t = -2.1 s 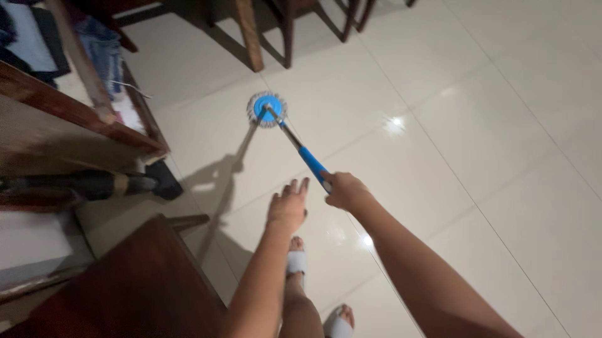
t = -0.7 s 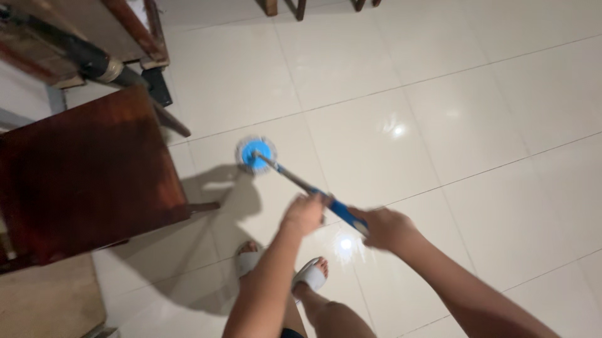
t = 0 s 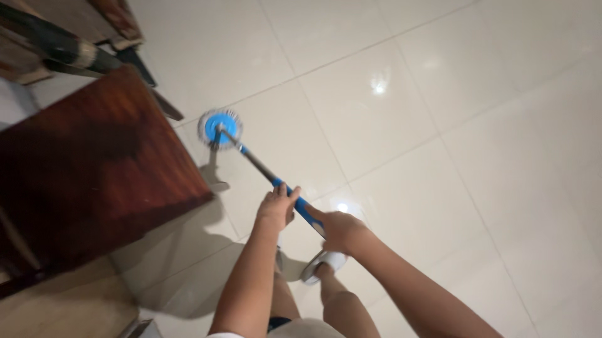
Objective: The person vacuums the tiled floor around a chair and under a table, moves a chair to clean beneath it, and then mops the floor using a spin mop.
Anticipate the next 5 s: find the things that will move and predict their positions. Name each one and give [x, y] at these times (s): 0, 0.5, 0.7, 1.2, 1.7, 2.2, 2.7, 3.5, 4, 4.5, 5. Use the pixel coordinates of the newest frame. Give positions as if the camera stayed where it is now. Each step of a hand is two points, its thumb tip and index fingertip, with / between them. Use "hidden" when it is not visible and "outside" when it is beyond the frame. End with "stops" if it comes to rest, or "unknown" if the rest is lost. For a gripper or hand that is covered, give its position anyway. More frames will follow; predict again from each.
blue spin mop: [262, 169] [342, 207] [370, 213] [340, 170] [305, 117] [263, 51] outside [160, 7] [226, 76] [282, 78] outside
left hand: [287, 213]/[297, 188] [377, 226]/[365, 237] [389, 242]/[395, 241] [345, 198]/[357, 189] [274, 142]/[286, 128] [221, 85]/[231, 67] [208, 95]/[208, 73] [186, 92]/[182, 70] [282, 104]/[272, 108] [324, 119]/[329, 115] [209, 38]/[211, 17]
right hand: [332, 246]/[308, 205] [443, 291]/[404, 249] [461, 302]/[430, 257] [394, 249]/[382, 218] [351, 184]/[341, 154] [296, 113]/[296, 90] [275, 51]/[273, 28] [208, 72]/[199, 46] [305, 112]/[284, 93] [352, 119]/[340, 100] [230, 42]/[227, 22]

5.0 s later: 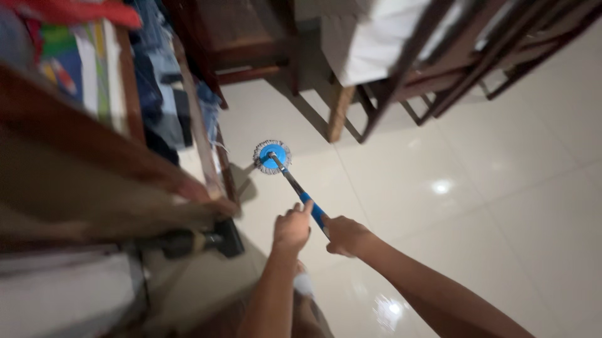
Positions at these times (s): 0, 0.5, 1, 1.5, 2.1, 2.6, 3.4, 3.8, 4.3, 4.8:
blue spin mop: [294, 185] [268, 129] [310, 132] [309, 144] [319, 94] [304, 73] [305, 80] [319, 122] [369, 200] [424, 190]
left hand: [304, 225]/[308, 203] [250, 189]/[253, 166] [286, 180]/[293, 157] [268, 167]/[274, 145] [279, 108]/[284, 85] [267, 52]/[267, 25] [267, 71]/[273, 51] [298, 116]/[313, 111] [398, 224]/[388, 233] [412, 210]/[431, 202]
right hand: [332, 247]/[327, 217] [322, 173]/[311, 154] [336, 186]/[338, 163] [334, 204]/[338, 183] [331, 142]/[339, 126] [318, 126]/[322, 99] [313, 127]/[316, 106] [348, 149]/[337, 134] [436, 260]/[419, 231] [439, 251]/[457, 234]

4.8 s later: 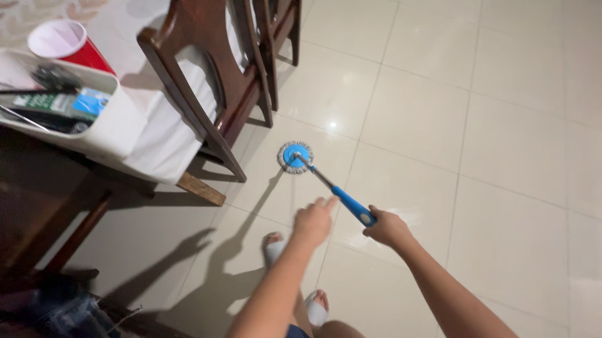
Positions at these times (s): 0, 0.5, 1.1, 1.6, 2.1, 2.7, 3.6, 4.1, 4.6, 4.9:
blue spin mop: [325, 181] [351, 132] [351, 74] [318, 49] [333, 49] [318, 47] [312, 47] stops
left hand: [325, 217]/[334, 197] [272, 123]/[277, 101] outside [157, 17]/outside [147, 36]/[123, 18] [167, 55]/[136, 33] [210, 215]/[168, 204] outside outside outside
right hand: [367, 232]/[370, 204] [411, 119]/[403, 135] [342, 38]/[347, 47] outside/[282, 20] outside outside [227, 143]/[191, 136] [270, 317]/[235, 337] outside outside

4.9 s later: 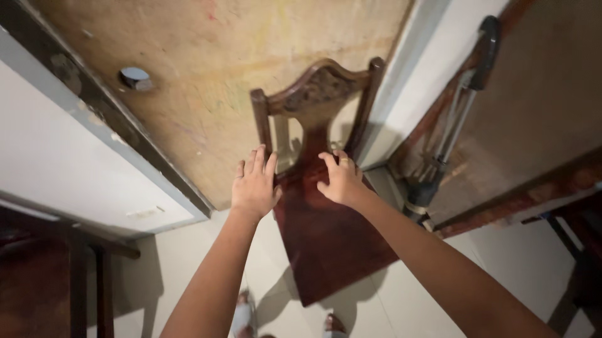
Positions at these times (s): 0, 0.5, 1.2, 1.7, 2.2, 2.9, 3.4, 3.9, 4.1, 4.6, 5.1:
wooden chair with reddish seat: [318, 188] [317, 208] [343, 228] [340, 264] [353, 337] outside outside outside outside outside outside
left hand: [280, 189]/[273, 151] [274, 154]/[275, 120] [290, 178]/[282, 163] [303, 229]/[288, 221] [339, 294]/[345, 252] outside outside outside outside outside outside
right hand: [320, 185]/[322, 155] [292, 154]/[296, 113] [275, 186]/[288, 167] [246, 281]/[267, 263] outside/[314, 309] outside outside outside outside outside outside

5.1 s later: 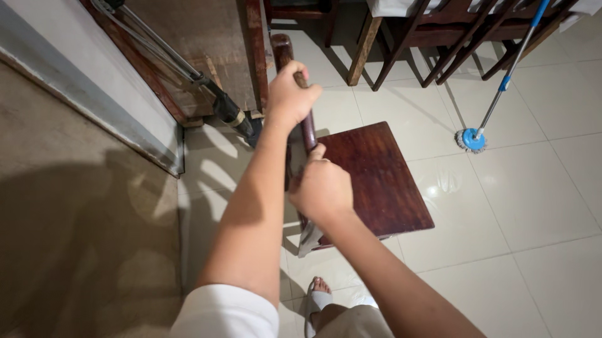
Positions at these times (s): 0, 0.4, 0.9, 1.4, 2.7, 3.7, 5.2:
wooden chair with reddish seat: [352, 177] [362, 167] [364, 169] [337, 181] [336, 203] [349, 172] [341, 114]
left hand: [315, 92]/[305, 83] [354, 109]/[340, 97] [345, 100]/[336, 85] [294, 83]/[294, 77] [312, 89]/[297, 80] [342, 49]/[327, 57] [326, 54]/[324, 17]
right hand: [299, 177]/[321, 154] [348, 182]/[370, 156] [332, 200]/[349, 189] [270, 177]/[294, 171] [298, 101]/[287, 104] [332, 53]/[321, 60] [298, 87]/[329, 66]

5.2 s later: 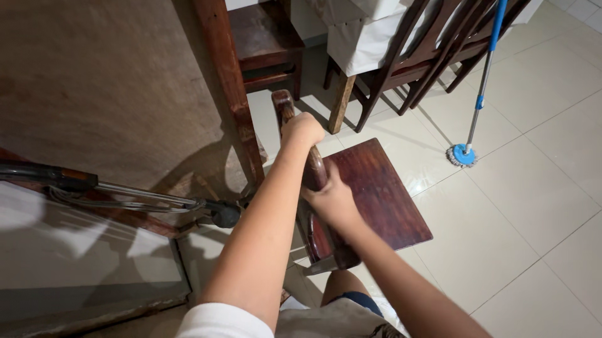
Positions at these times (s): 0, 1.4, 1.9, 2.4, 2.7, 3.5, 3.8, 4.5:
wooden chair with reddish seat: [350, 199] [304, 201] [315, 211] [339, 190] [333, 170] [330, 130] [322, 133] [301, 152]
left hand: [315, 140]/[303, 106] [247, 135]/[218, 118] [299, 163]/[288, 149] [333, 137]/[335, 128] [288, 105]/[293, 97] [316, 113]/[326, 105] [284, 90]/[290, 87] [255, 95]/[225, 78]
right hand: [303, 189]/[327, 159] [275, 238]/[264, 178] [329, 269]/[333, 232] [357, 230]/[357, 199] [323, 203]/[322, 169] [341, 170]/[330, 135] [299, 153]/[292, 120] [264, 184]/[258, 150]

